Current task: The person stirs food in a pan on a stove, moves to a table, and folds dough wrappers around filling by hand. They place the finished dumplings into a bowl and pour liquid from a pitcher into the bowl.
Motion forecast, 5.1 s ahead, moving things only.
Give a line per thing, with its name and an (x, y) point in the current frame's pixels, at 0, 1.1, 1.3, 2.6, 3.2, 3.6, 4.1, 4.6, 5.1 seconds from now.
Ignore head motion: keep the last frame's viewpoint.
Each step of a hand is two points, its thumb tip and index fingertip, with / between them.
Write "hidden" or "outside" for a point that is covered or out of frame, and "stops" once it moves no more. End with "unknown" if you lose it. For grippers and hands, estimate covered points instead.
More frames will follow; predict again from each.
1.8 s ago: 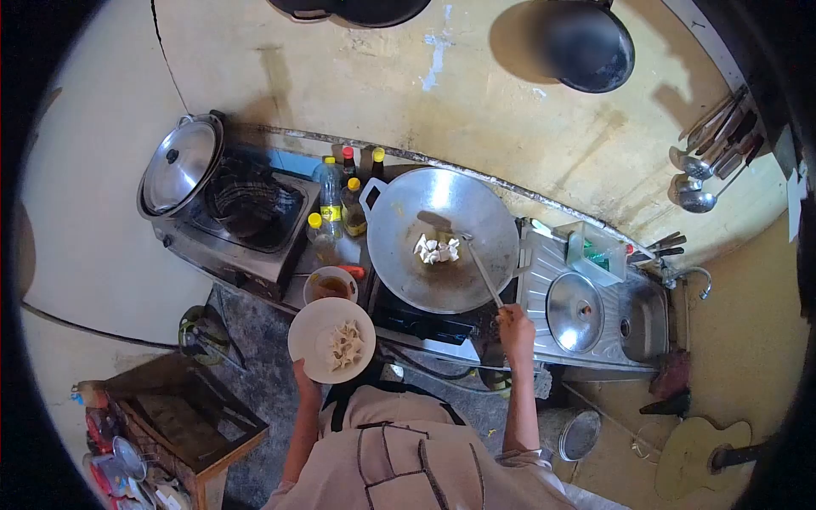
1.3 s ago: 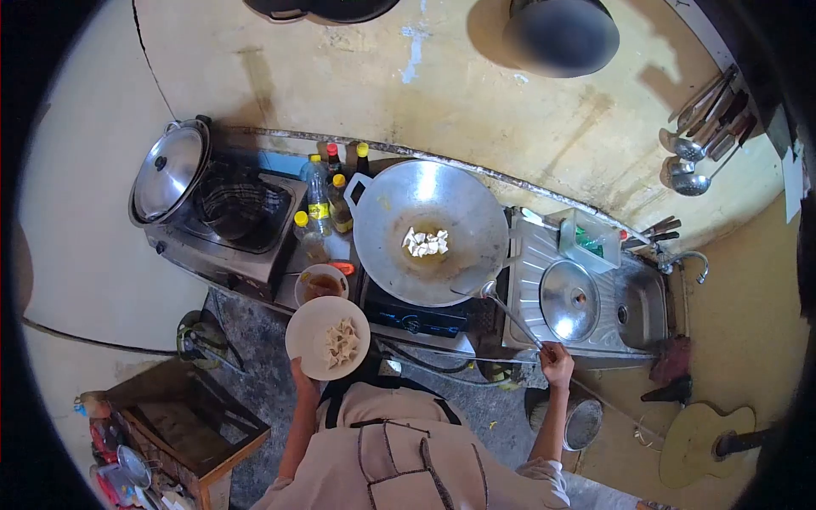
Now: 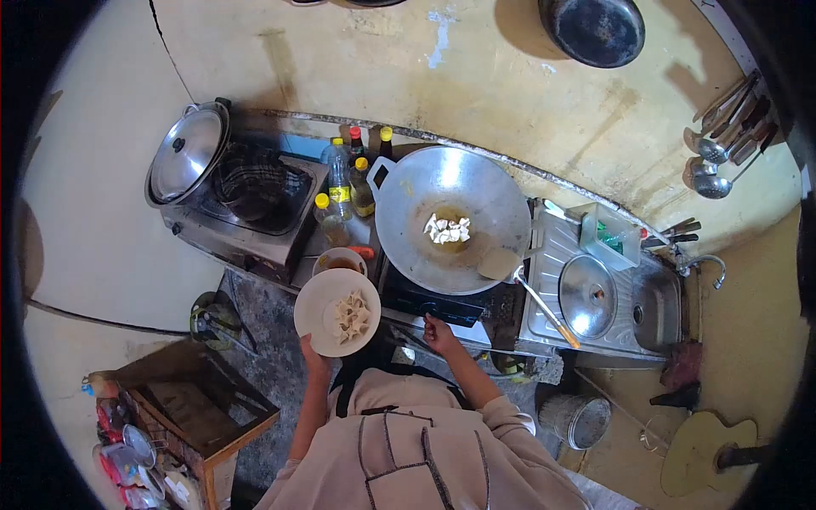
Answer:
white bowl of dumplings: (337, 312) (324, 354) (303, 396) outside outside (121, 495) (99, 469) hidden hidden
left hand: (308, 333)/(314, 320) (287, 368)/(300, 359) (266, 407)/(279, 396) outside outside unknown
right hand: (428, 311)/(425, 319) (442, 410)/(440, 417) (421, 453)/(418, 460) (270, 501)/(271, 506) outside (119, 493)/(119, 490) (96, 463)/(97, 462) (100, 466)/(109, 472) (180, 498)/(175, 493)

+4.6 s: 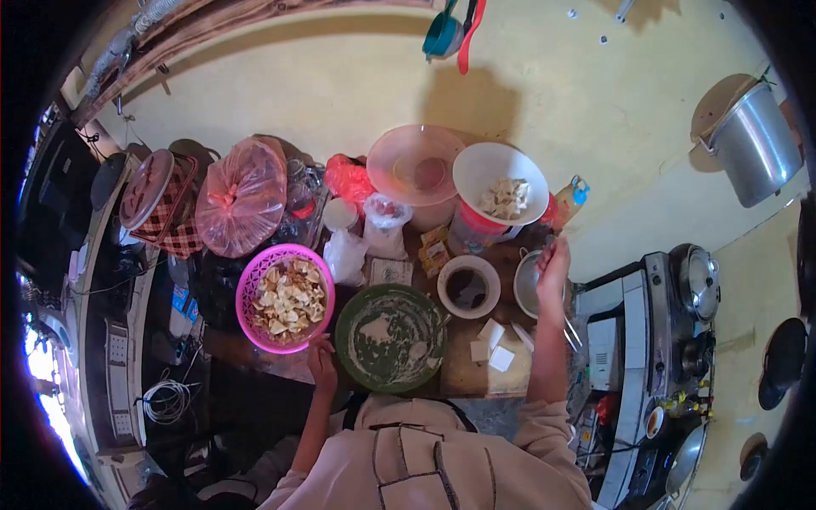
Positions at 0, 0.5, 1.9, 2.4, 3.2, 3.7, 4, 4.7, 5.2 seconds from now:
square dough wrapper: (501, 360) hidden (392, 353) (345, 356) (346, 341) stops
metal spoon: (431, 337) (431, 337) (423, 342) (423, 343) (376, 337) (371, 341) (372, 343) (384, 340) (391, 342)
left hand: (322, 346)/(328, 338) (328, 355)/(335, 348) (376, 355)/(375, 350) (332, 357)/(339, 351) (327, 340)/(338, 341) stops
right hand: (566, 234)/(552, 249) (486, 356)/(496, 351) (420, 333)/(426, 328) (432, 331)/(435, 326) (381, 365)/(384, 339) (374, 365)/(376, 343) (386, 363)/(379, 344) (399, 353)/(392, 343) (410, 361)/(401, 348)

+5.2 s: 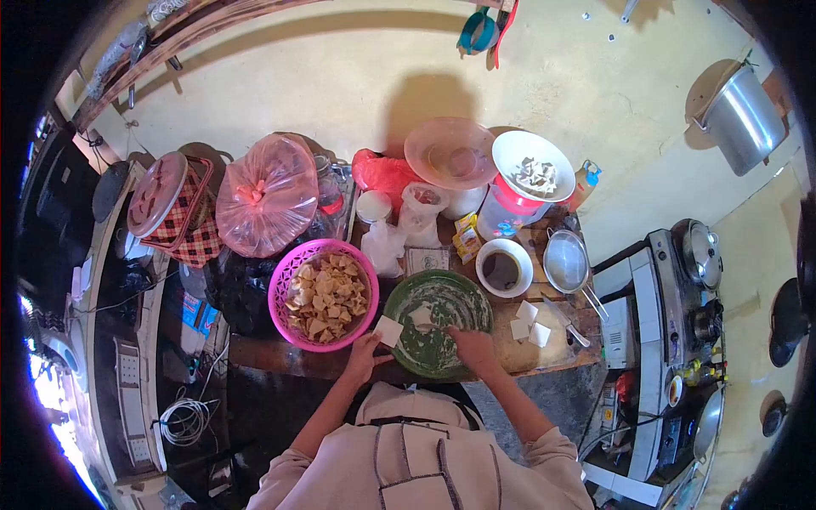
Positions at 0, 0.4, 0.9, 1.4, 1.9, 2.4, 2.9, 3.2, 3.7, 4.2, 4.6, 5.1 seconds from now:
square dough wrapper: (388, 331) (391, 336) (436, 330) (432, 327) (428, 326) (426, 320) (433, 313) (433, 311) (434, 305) (437, 307) (440, 310) (445, 314)
metal spoon: (439, 328) (457, 335) (459, 329) (463, 328) (464, 325) (462, 313) (466, 313) (465, 315) (464, 325) (469, 320) stops
left hand: (377, 332)/(387, 333) (386, 338)/(384, 335) (425, 328)/(434, 333) (423, 329)/(436, 328) (420, 328)/(432, 328) (418, 322)/(427, 322) (426, 315)/(434, 317) (427, 313)/(436, 311) (421, 309)/(431, 308) (427, 314)/(431, 307) (427, 319)/(430, 304) (432, 319)/(439, 314)
right hand: (461, 343)/(450, 331) (476, 340)/(465, 338) (477, 338)/(468, 332) (478, 338)/(469, 331) (481, 333)/(473, 326) (483, 326)/(474, 318) (484, 328)/(476, 320) (485, 330)/(478, 320) (478, 340)/(475, 330) (488, 337)/(479, 328) (493, 332)/(484, 322) (494, 332)/(484, 324)

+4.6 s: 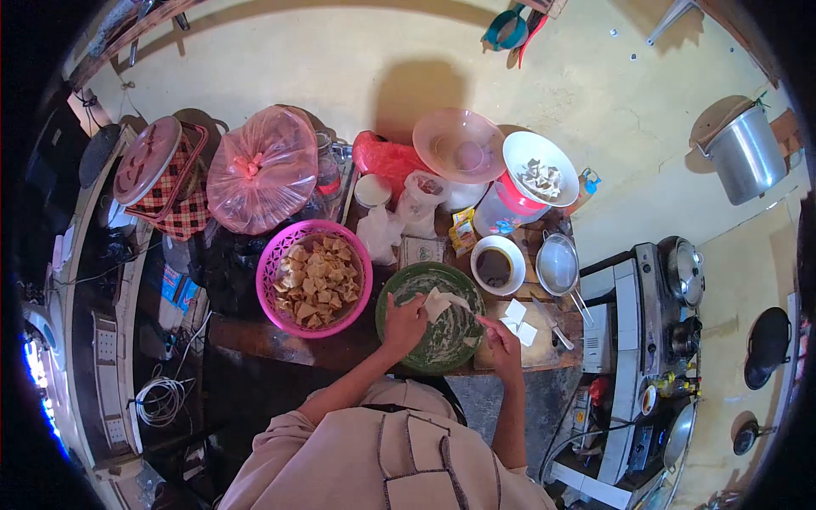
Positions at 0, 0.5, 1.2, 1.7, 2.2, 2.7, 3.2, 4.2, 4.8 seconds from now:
metal spoon: (469, 310) (469, 311) (474, 314) (492, 313) (478, 317) (465, 315) (458, 322) (462, 309) (461, 309)
right hand: (490, 329)/(481, 319) (493, 330)/(483, 321) (501, 332)/(490, 324) (514, 336)/(508, 325) (495, 344)/(490, 330) (474, 341)/(471, 326) (463, 353)/(464, 334) (472, 337)/(467, 322) (473, 335)/(467, 320)

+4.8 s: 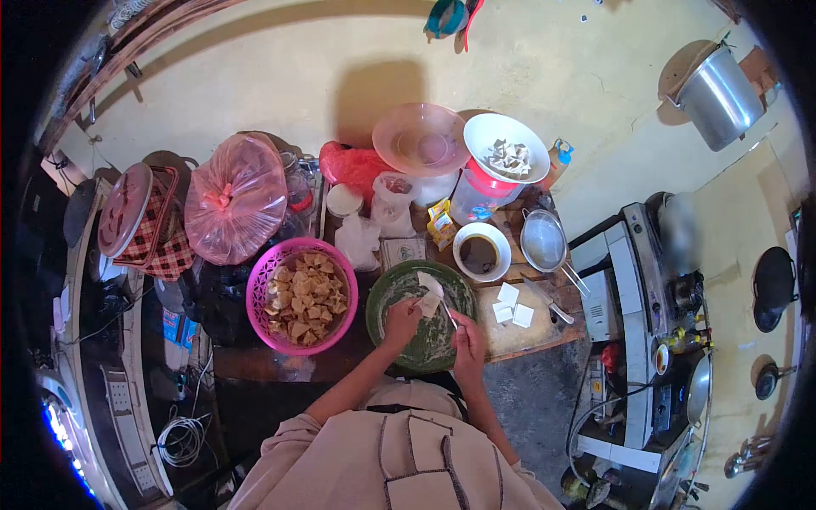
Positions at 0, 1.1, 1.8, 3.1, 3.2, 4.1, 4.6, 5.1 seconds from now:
square dough wrapper: (428, 303) (436, 307) (445, 306) (439, 314) (441, 315) (445, 316) (442, 313) (437, 308)
metal spoon: (444, 303) hidden (443, 332) (443, 332) (443, 332) (443, 332) (443, 332) hidden
left hand: (418, 307)/(422, 300) (424, 309)/(434, 309) (431, 315)/(440, 301) (431, 309)/(433, 298) (433, 311)/(437, 296) (436, 313)/(433, 301) (430, 312)/(429, 304) (427, 312)/(423, 305)
right hand: (461, 328)/(452, 313) (446, 331)/(439, 322) (450, 311)/(453, 309) (444, 330)/(450, 312) (446, 327)/(451, 311) (448, 324)/(453, 311) (448, 320)/(451, 310) (446, 317)/(447, 308)

